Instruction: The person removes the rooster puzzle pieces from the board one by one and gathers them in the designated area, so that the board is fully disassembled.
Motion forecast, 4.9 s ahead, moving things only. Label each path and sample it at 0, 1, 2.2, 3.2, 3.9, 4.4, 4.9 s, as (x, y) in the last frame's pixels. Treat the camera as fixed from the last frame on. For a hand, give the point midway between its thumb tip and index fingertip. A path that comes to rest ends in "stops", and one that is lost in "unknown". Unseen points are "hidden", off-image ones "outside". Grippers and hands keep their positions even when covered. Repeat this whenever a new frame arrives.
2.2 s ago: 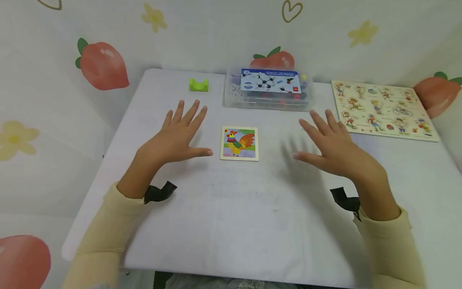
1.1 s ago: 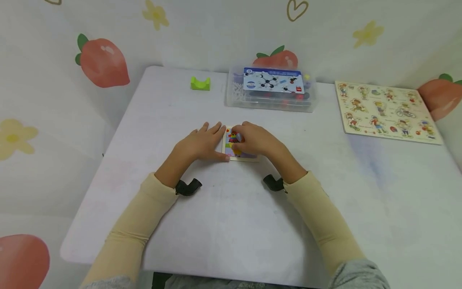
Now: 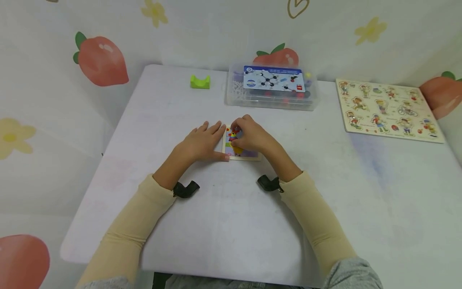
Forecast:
rooster head puzzle piece with red sun: (231, 132) (231, 132) (231, 133) (233, 133) (239, 132) (259, 130) (272, 132)
right hand: (230, 137) (229, 138) (230, 136) (231, 130) (238, 129) (259, 126) (272, 129)

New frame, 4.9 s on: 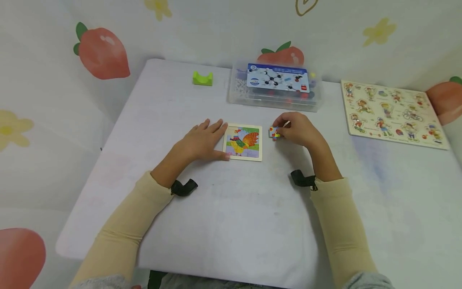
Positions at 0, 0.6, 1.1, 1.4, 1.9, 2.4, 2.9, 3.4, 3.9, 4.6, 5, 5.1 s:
light blue sky puzzle piece: (244, 132) (244, 132) (244, 132) (244, 132) (244, 132) (244, 131) (244, 132) (243, 131) (243, 131) (253, 132) (261, 133) (264, 134)
right hand: (275, 129) (276, 128) (279, 128) (278, 125) (244, 135) (241, 136) (243, 133) (247, 127) (245, 127) (257, 129) (266, 130) (268, 131)

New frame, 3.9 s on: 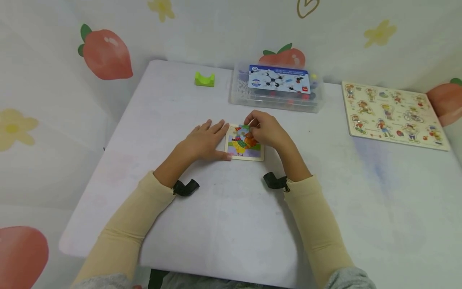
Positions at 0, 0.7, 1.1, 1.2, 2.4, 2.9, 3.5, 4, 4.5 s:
light blue sky puzzle piece: (245, 131) (255, 132) (263, 133) (266, 134) (296, 136) stops
right hand: (247, 127) (259, 129) (267, 130) (270, 131) (303, 133) (302, 132) (291, 131) (256, 137) (255, 138)

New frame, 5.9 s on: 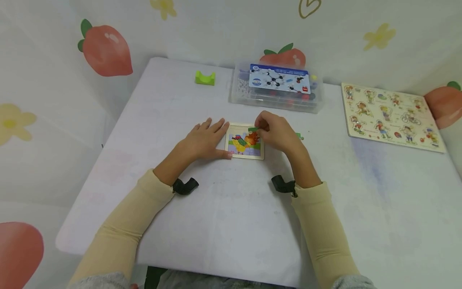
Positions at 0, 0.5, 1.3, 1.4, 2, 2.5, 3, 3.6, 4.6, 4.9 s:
green and orange tail puzzle piece: (253, 133) (257, 133) (275, 135) (279, 135) (305, 137) (313, 139) (313, 138) hidden (312, 139) (312, 139)
right hand: (256, 129) (259, 130) (279, 131) (283, 131) (309, 132) (318, 135) (317, 135) (303, 132) (233, 143) (233, 143)

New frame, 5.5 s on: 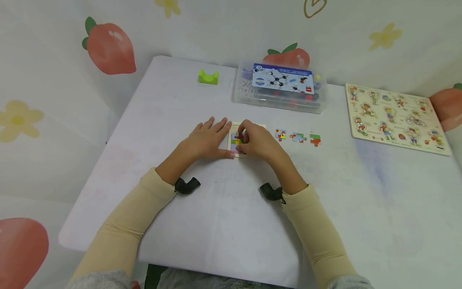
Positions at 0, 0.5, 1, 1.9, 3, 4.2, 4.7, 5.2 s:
rooster chest puzzle piece: (236, 139) (236, 139) (237, 139) (237, 139) (237, 138) (273, 146) (280, 150) (280, 151)
right hand: (235, 141) (238, 139) (239, 136) (239, 137) (241, 136) (277, 144) (284, 148) (284, 148)

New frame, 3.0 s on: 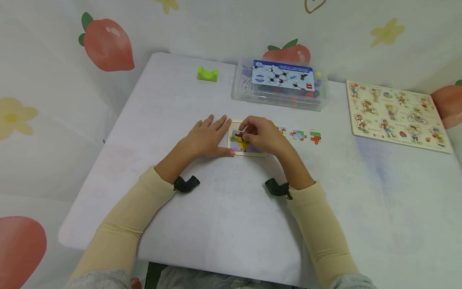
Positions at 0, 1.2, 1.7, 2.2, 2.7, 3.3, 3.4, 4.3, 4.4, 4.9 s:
rooster chest puzzle piece: (237, 136) (273, 145) (280, 148) (280, 149) hidden hidden hidden hidden hidden hidden
right hand: (240, 134) (277, 143) (284, 146) (284, 146) (272, 145) (246, 141) (246, 140) (248, 139) stops

